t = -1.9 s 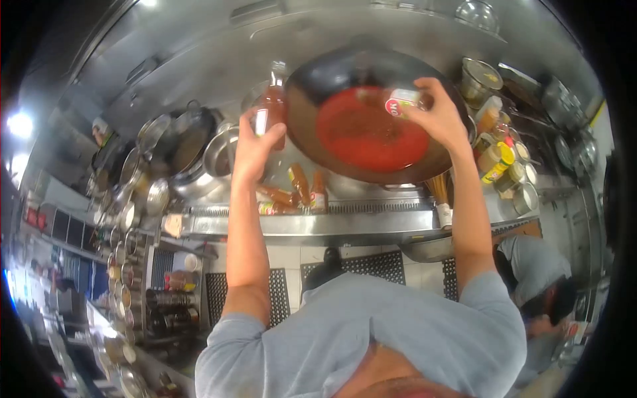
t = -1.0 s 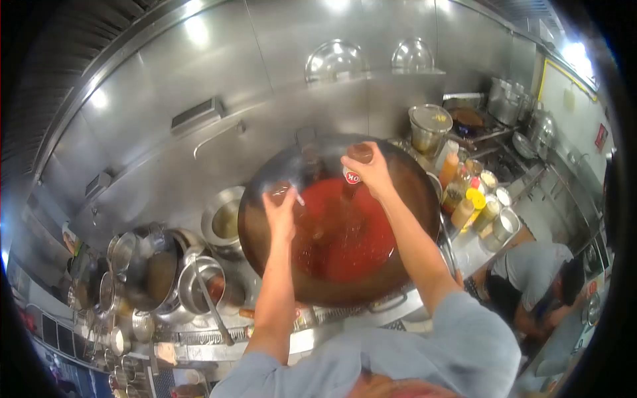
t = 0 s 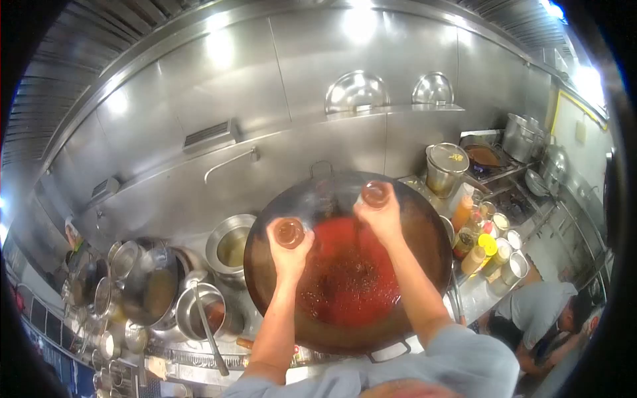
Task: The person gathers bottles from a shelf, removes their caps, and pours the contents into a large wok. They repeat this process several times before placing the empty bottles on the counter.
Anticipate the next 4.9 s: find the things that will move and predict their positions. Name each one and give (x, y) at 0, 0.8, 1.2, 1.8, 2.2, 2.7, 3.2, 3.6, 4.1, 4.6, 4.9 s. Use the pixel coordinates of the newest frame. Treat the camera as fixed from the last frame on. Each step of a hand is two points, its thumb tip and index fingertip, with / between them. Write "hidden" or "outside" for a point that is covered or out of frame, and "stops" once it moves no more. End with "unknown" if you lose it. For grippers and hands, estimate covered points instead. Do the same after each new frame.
glass bottle of brown sauce: (291, 236) (288, 234) (306, 235) (284, 189) (301, 230) (283, 173) (298, 203) (308, 225) (295, 182) (308, 229) (306, 223)
glass bottle of brown sauce: (371, 200) (363, 197) (347, 221) (369, 153) (365, 221) (388, 135) (364, 169) (359, 231) (383, 151) (370, 216) (366, 208)
left hand: (315, 232)/(294, 221) (313, 230)/(293, 218) (320, 232)/(301, 221) (292, 175)/(269, 162) (318, 227)/(302, 217) (297, 166)/(274, 153) (305, 189)/(285, 178) (319, 205)/(302, 193) (310, 165)/(285, 150) (316, 219)/(297, 206) (316, 212)/(302, 199)
right hand: (350, 210)/(360, 192) (346, 207)/(359, 189) (341, 224)/(348, 207) (359, 150)/(368, 132) (351, 223)/(361, 208) (370, 149)/(382, 127) (353, 162)/(364, 140) (348, 215)/(357, 199) (371, 141)/(382, 121) (358, 214)/(369, 197) (352, 211)/(365, 186)

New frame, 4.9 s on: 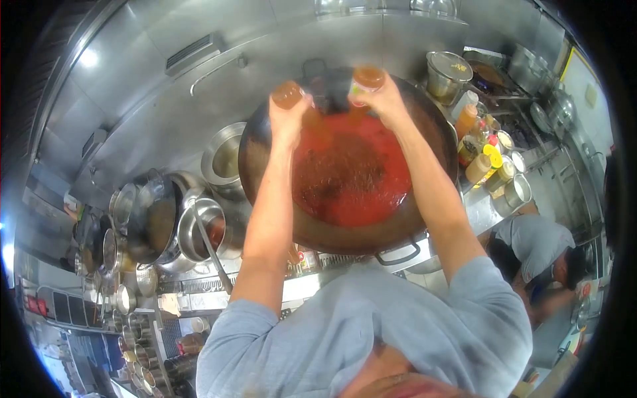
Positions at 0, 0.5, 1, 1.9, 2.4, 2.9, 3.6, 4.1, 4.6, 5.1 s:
glass bottle of brown sauce: (300, 107) (302, 97) (297, 115) (256, 145) (238, 245) (271, 247) (283, 238) stops
glass bottle of brown sauce: (364, 90) (365, 93) (361, 101) (349, 104) (245, 239) (288, 246) (299, 241) stops
left hand: (310, 96)/(293, 85) (314, 100)/(294, 84) (319, 111)/(294, 95) (222, 156)/(239, 143) (234, 253)/(216, 252) (269, 255)/(250, 247) (264, 340)/(262, 334) outside outside outside
right hand: (349, 92)/(361, 69) (356, 102)/(370, 78) (356, 96)/(367, 76) (338, 96)/(341, 80) (230, 269)/(229, 231) (289, 252)/(276, 243) (266, 282)/(260, 280) outside/(234, 397) outside outside

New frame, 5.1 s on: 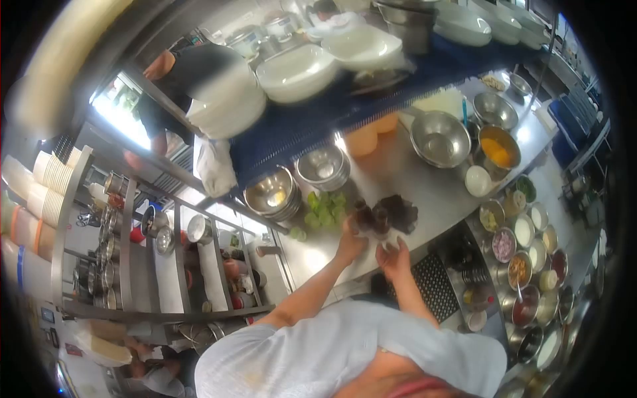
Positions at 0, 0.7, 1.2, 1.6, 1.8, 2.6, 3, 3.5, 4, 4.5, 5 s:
glass bottle of brown sauce: (361, 219) (357, 228) (333, 263) (258, 280) (224, 285) hidden hidden hidden hidden hidden hidden
glass bottle of brown sauce: (380, 221) (382, 227) (379, 245) (360, 301) (352, 342) hidden hidden hidden hidden hidden hidden
left hand: (367, 238)/(351, 215) (368, 239)/(363, 224) (348, 275)/(345, 253) (276, 298)/(277, 268) (234, 306)/(252, 276) unknown
right hand: (400, 234)/(385, 238) (397, 218)/(378, 221) (388, 230)/(374, 234) (372, 296)/(362, 291) (362, 337)/(356, 331) unknown

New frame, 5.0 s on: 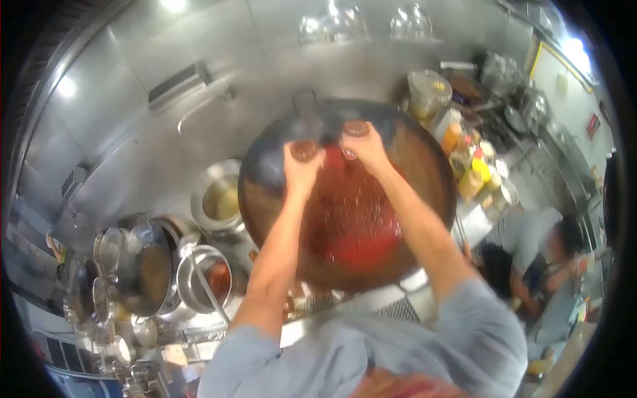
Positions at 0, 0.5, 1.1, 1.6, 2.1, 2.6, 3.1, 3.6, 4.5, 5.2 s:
glass bottle of brown sauce: (306, 154) (308, 133) (289, 112) (281, 113) (307, 149) (305, 159) (216, 241) (271, 310) (309, 301) (309, 301)
glass bottle of brown sauce: (353, 138) (363, 124) (376, 83) (385, 86) (355, 136) (356, 136) (315, 152) (294, 301) hidden (329, 293)
large black wok: (347, 195) (347, 195) (347, 195) (347, 195) (347, 195) (347, 195) (347, 195) (347, 195) (354, 192) (360, 199)
left hand: (320, 147)/(298, 135) (328, 125)/(306, 112) (315, 112)/(288, 98) (316, 121)/(291, 107) (326, 156)/(298, 139) (328, 169)/(308, 154) (227, 230)/(193, 235) (267, 311)/(264, 306) (358, 293)/(355, 276) (400, 301)/(396, 284)
right hand: (347, 130)/(359, 112) (349, 118)/(358, 105) (354, 93)/(368, 73) (351, 109)/(363, 89) (348, 139)/(361, 118) (340, 151)/(348, 137) (311, 170)/(314, 152) (297, 315)/(295, 303) (404, 284)/(409, 283) (420, 289)/(420, 283)

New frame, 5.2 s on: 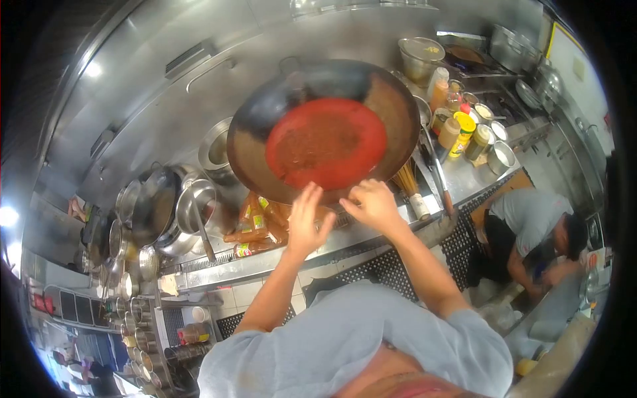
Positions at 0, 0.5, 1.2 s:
left hand: (332, 215)/(323, 192) (339, 279)/(347, 268) (283, 312)/(286, 307)
right hand: (349, 203)/(352, 198) (379, 317)/(383, 315) (286, 383)/(291, 382)

